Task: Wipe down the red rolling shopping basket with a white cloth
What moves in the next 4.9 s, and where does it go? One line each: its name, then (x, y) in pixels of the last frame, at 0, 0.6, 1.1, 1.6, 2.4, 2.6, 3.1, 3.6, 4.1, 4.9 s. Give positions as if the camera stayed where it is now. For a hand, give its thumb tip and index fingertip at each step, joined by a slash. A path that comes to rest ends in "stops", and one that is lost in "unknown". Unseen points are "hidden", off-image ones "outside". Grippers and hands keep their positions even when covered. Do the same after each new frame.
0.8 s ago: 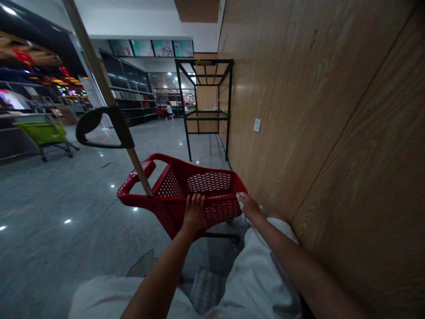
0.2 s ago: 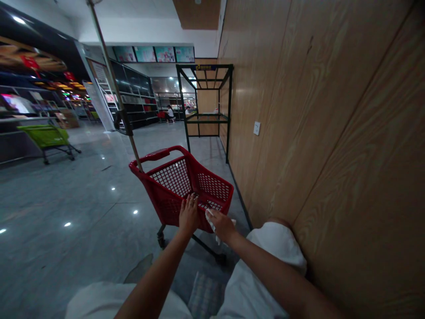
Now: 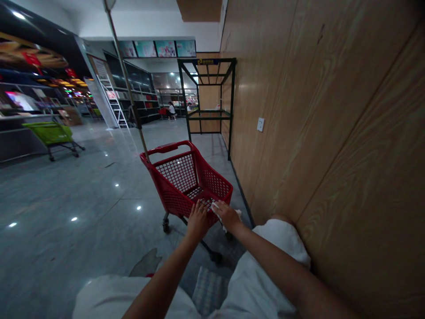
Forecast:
white cloth: (224, 215) (221, 210) (216, 216) (222, 212) (219, 216) (219, 218) (220, 221) (229, 216) (230, 203) (232, 208)
left hand: (204, 217)/(208, 205) (197, 224)/(200, 210) (200, 231)/(201, 210) (204, 231)/(202, 210) (199, 230)/(202, 211) (197, 229)/(201, 212) (205, 231)/(207, 210) (204, 232)/(204, 212) (201, 234)/(203, 214) (202, 228)/(205, 214)
right hand: (219, 211)/(211, 206) (217, 208)/(209, 203) (209, 217)/(200, 210) (215, 216)/(206, 207) (209, 222)/(200, 210) (209, 218)/(200, 211) (210, 215)/(203, 209) (228, 207)/(220, 193) (232, 202)/(226, 196) (236, 205)/(226, 197)

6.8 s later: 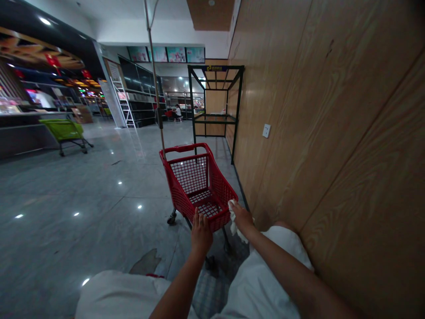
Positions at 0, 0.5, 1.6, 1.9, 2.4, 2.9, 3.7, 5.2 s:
white cloth: (234, 218) (237, 216) (211, 251) (237, 225) (215, 243) (224, 234) (217, 227) (223, 222)
right hand: (240, 215)/(229, 202) (239, 214)/(229, 204) (214, 237)/(199, 224) (240, 221)/(226, 210) (217, 235)/(202, 222) (223, 223)/(212, 211) (199, 201)/(202, 204) (222, 214)/(215, 202)

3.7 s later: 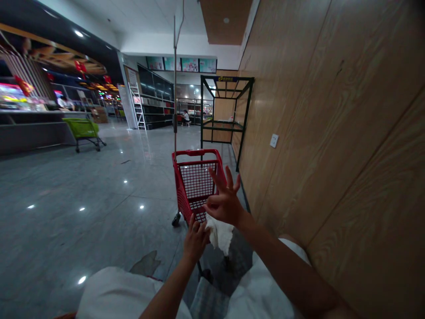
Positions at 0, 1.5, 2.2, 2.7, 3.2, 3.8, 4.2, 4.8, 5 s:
red rolling shopping basket: (198, 186) (207, 188) (211, 179) (217, 174) stops
white cloth: (220, 233) (227, 229) (217, 207) (216, 200) (233, 198) (234, 198) (226, 204) (218, 200) (213, 200)
left hand: (207, 232)/(208, 223) (202, 229)/(207, 218) (201, 210)/(204, 202) (208, 204)/(211, 194) (210, 203)/(212, 192) (208, 204)/(211, 194) (208, 205)/(210, 196) stops
right hand: (205, 205)/(208, 208) (226, 220)/(219, 208) (221, 208)/(211, 202) (220, 202)/(213, 193) (237, 196)/(232, 187) (235, 199)/(230, 191) (215, 205)/(209, 196) (221, 200)/(217, 193) (215, 203)/(208, 198)

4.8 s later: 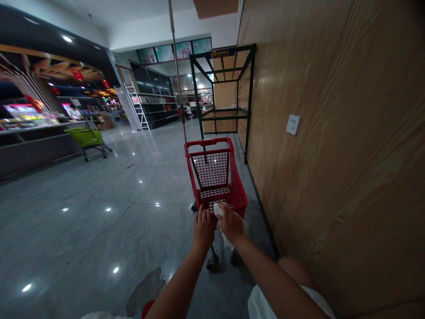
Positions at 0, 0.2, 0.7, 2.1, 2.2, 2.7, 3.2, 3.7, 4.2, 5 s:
red rolling shopping basket: (215, 180) (215, 181) (216, 181) (216, 182) (216, 183) (216, 185) (212, 187) (214, 187) (214, 191) (214, 199)
white cloth: (220, 215) (213, 216) (240, 215) (235, 222) (225, 225) (257, 217) (233, 218) (235, 222) (226, 229) (231, 249)
left hand: (209, 222)/(210, 210) (207, 224)/(209, 211) (211, 224)/(213, 212) (211, 228)/(212, 214) (212, 227)/(212, 215) (211, 230)/(211, 216) (201, 231)/(200, 218) (208, 234)/(207, 220) (206, 239)/(209, 226) (206, 254)/(207, 239)
right hand: (224, 215)/(218, 205) (216, 220)/(207, 215) (230, 217)/(223, 209) (224, 221)/(216, 213) (214, 225)/(208, 216) (247, 219)/(239, 208) (237, 220)/(229, 207) (229, 226)/(225, 216) (223, 237)/(212, 226) (209, 254)/(204, 241)

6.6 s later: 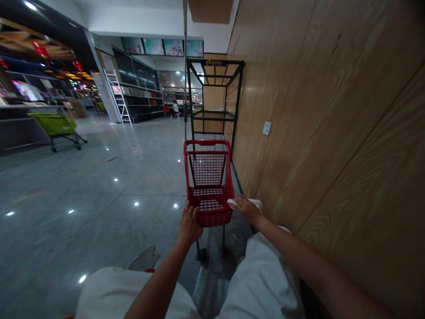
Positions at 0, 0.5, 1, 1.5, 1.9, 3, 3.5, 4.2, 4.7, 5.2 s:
red rolling shopping basket: (209, 183) (206, 183) (204, 186) (212, 186) (215, 186) (217, 186) (217, 186) (214, 186) (214, 185) (210, 187)
white cloth: (246, 205) (239, 212) (217, 204) (224, 204) (249, 184) (217, 204) (251, 182) (249, 181) (216, 201) (244, 183)
left hand: (199, 223)/(200, 209) (181, 221)/(190, 202) (184, 208)/(187, 199) (201, 214)/(201, 204) (196, 217)/(197, 210) (202, 219)/(199, 205) (196, 220)/(196, 207) (203, 216)/(200, 199) (200, 217)/(198, 199) (187, 214)/(188, 199)
right hand: (239, 206)/(229, 204) (224, 211)/(217, 207) (204, 206)/(196, 202) (216, 204)/(206, 196) (236, 184)/(231, 179) (209, 206)/(199, 199) (240, 182)/(235, 177) (240, 182)/(233, 178) (207, 204)/(198, 197) (239, 183)/(231, 178)

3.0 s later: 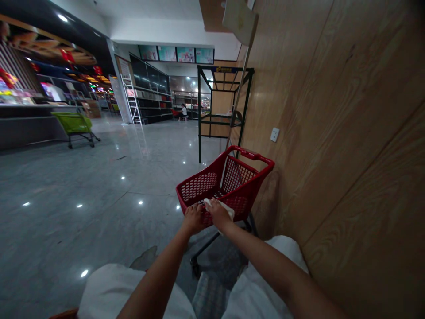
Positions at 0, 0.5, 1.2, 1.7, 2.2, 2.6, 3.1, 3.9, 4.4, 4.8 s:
red rolling shopping basket: (222, 190) (223, 190) (219, 190) (219, 189) (215, 191) stops
white cloth: (222, 208) (257, 188) (255, 187) (220, 205) (250, 189) (228, 198) (237, 197) (233, 203) (252, 192) (232, 207)
left hand: (205, 222)/(203, 208) (200, 223)/(200, 210) (207, 219)/(204, 201) (204, 220)/(203, 202) (191, 216)/(193, 201) (208, 216)/(207, 197) (209, 220)/(205, 197) (212, 222)/(208, 198) (213, 224)/(210, 200) (209, 227)/(209, 201)
right hand: (213, 210)/(204, 202) (246, 187)/(240, 182) (246, 187)/(239, 183) (212, 207)/(203, 199) (244, 188)/(236, 182) (218, 200)/(211, 193) (225, 198)/(219, 190) (219, 202)/(215, 195) (247, 190)/(242, 183) (222, 202)/(215, 197)

